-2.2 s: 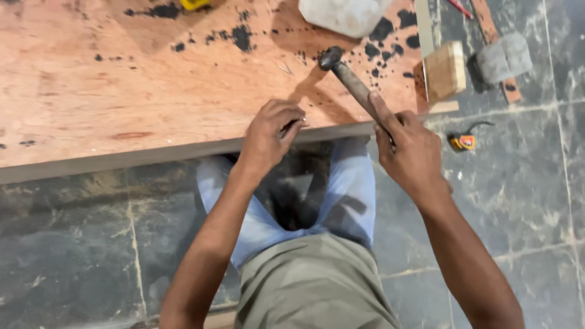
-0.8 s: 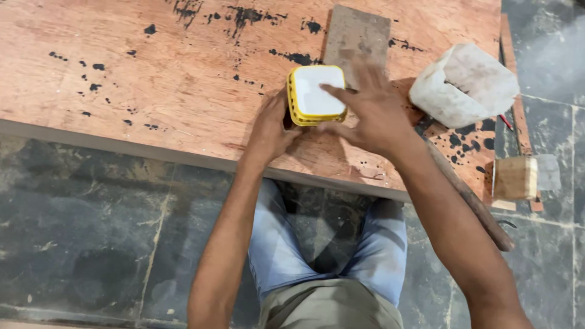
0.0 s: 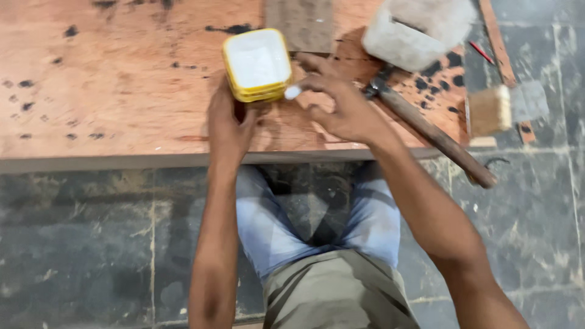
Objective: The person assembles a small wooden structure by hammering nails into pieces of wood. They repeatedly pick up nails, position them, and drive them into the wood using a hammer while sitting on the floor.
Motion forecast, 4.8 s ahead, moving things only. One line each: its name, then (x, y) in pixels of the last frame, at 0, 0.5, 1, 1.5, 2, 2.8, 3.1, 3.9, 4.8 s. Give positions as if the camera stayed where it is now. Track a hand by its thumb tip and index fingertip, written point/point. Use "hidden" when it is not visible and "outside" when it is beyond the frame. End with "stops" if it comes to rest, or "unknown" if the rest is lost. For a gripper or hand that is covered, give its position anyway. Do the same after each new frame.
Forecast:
yellow glue tub: (258, 66) (250, 76) stops
left hand: (255, 101)/(232, 72) (438, 164)/(464, 140) (400, 200)/(421, 193) (389, 219)/(401, 209) (401, 221)/(414, 212) (351, 175)/(361, 163) (341, 152)/(340, 124) (375, 198)/(383, 185) (378, 201)/(384, 189)
right hand: (310, 111)/(293, 76) (521, 200)/(536, 177) (462, 169)/(497, 146) (453, 170)/(493, 143) (446, 177)/(478, 144) (475, 197)/(477, 168) (445, 203)/(448, 172) (425, 177)/(466, 147) (448, 176)/(462, 146)

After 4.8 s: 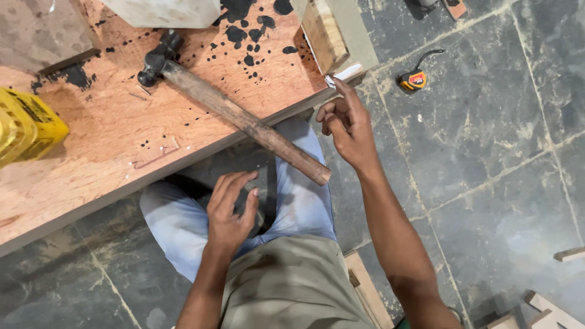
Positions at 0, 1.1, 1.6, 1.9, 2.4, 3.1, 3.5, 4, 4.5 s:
yellow glue tub: (23, 126) (23, 126) (23, 126) (23, 126) (23, 126) (23, 126) (23, 126) (23, 126) (17, 85)
left hand: (255, 188)/(252, 174) (267, 184)/(266, 170) (266, 184)/(266, 170) (270, 184)/(269, 169) (287, 170)/(284, 159) (296, 169)/(291, 160) (275, 179)/(274, 168) (114, 188)/(85, 188) (60, 126)/outside
right hand: (334, 120)/(333, 79) (342, 115)/(358, 66) (369, 101)/(370, 59) (365, 104)/(360, 63) (364, 110)/(368, 69) (347, 116)/(343, 77) (343, 125)/(339, 83) (265, 164)/(227, 120) (95, 96)/outside

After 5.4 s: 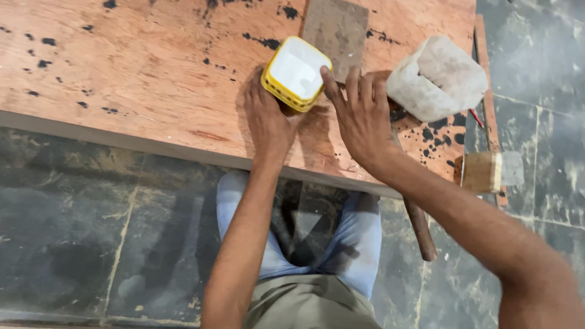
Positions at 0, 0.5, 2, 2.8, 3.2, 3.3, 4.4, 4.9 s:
yellow glue tub: (296, 74) (295, 73) (297, 72) (297, 74) (298, 72) (298, 71) (260, 69) (258, 61)
flat grey-brown board: (335, 35) (335, 35) (335, 35) (335, 35) (335, 35) (335, 35) (334, 30) (325, 13)
left hand: (310, 106)/(265, 69) (307, 105)/(269, 69) (305, 104)/(269, 78) (290, 97)/(268, 76) (292, 95)/(273, 78) (298, 98)/(273, 78) (279, 98)/(236, 83) (276, 93)/(228, 68)
right hand: (348, 107)/(329, 65) (329, 111)/(315, 62) (306, 125)/(298, 81) (299, 141)/(317, 87) (251, 119)/(280, 69) (274, 119)/(284, 77) (293, 37)/(355, 3) (312, 45)/outside

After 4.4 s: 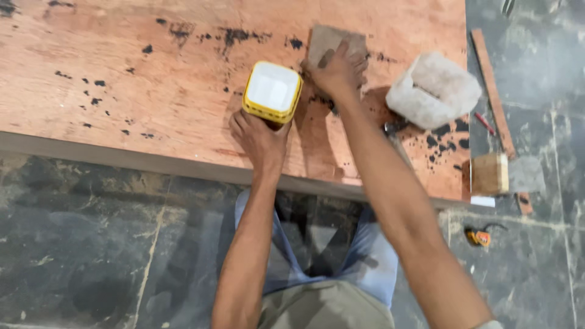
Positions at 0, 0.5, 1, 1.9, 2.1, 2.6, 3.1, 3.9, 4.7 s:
ball-peen hammer with wooden handle: (403, 155) (403, 155) (403, 155) (403, 155) (403, 155) (403, 155) (403, 155) (459, 196) outside
yellow glue tub: (272, 92) (271, 86) (276, 110) stops
flat grey-brown board: (336, 55) (326, 42) (259, 77) hidden hidden hidden hidden hidden hidden
small thin plywood strip: (345, 174) (345, 174) (400, 196) (492, 231) (493, 211) (477, 203) (471, 202) (480, 203) (480, 203)
left hand: (291, 117)/(252, 106) (287, 113)/(245, 94) (286, 147)/(265, 132) (463, 240)/(466, 219) (455, 221)/(452, 182) (445, 216)/(447, 169) (441, 213)/(448, 171) (410, 222)/(389, 185) (445, 226)/(446, 192)
right hand: (300, 64)/(353, 31) (317, 68)/(346, 8) (363, 107)/(380, 70) (483, 245)/(489, 235) (487, 221)/(491, 215) (475, 211)/(480, 205) (474, 211)/(477, 204) (462, 238)/(467, 232) (508, 260)/(534, 256)

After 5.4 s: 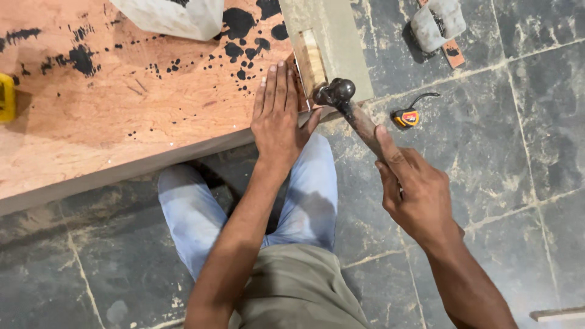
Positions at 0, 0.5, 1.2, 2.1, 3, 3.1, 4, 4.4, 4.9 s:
ball-peen hammer with wooden handle: (377, 144) (387, 153) (377, 150) (389, 150) (295, 182) (278, 193) (305, 172) (218, 203) (221, 207)
left hand: (317, 112)/(287, 71) (318, 113)/(290, 74) (316, 112)/(288, 72) (316, 111)/(288, 72) (299, 204)/(286, 146) (291, 207)/(275, 146) (193, 143)/(217, 131) (229, 174)/(225, 162) (238, 185)/(235, 169)
right hand: (381, 165)/(383, 129) (383, 165)/(388, 131) (379, 169)/(379, 132) (383, 165)/(387, 133) (312, 202)/(335, 179) (294, 211)/(316, 185) (311, 181)/(340, 160) (316, 136)/(307, 91) (326, 137)/(317, 92)

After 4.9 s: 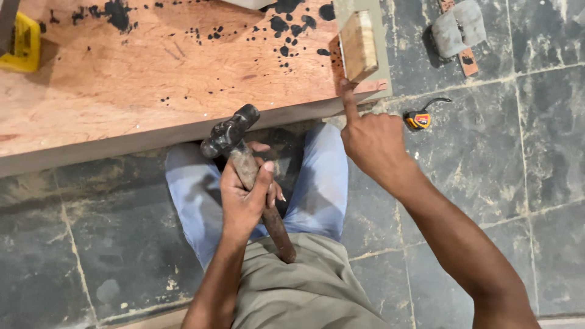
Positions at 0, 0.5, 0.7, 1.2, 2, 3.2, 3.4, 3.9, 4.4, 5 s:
ball-peen hammer with wooden handle: (256, 183) (254, 182) (255, 180) (262, 181) (237, 186) (422, 161) (423, 154) (437, 136) (448, 145) (425, 145)
left hand: (268, 165)/(264, 149) (265, 161)/(262, 145) (266, 157)/(264, 142) (273, 158)/(272, 143) (249, 164)/(247, 149) (367, 102)/(360, 78) (365, 96)/(364, 82) (371, 90)/(363, 83) stops
right hand: (352, 127)/(350, 80) (315, 116)/(315, 53) (313, 129)/(297, 70) (315, 144)/(320, 105) (314, 133)/(333, 97) (409, 174)/(414, 169) (414, 170)/(419, 160) (434, 160)/(449, 141) (436, 161)/(452, 150) (419, 166)/(434, 156)

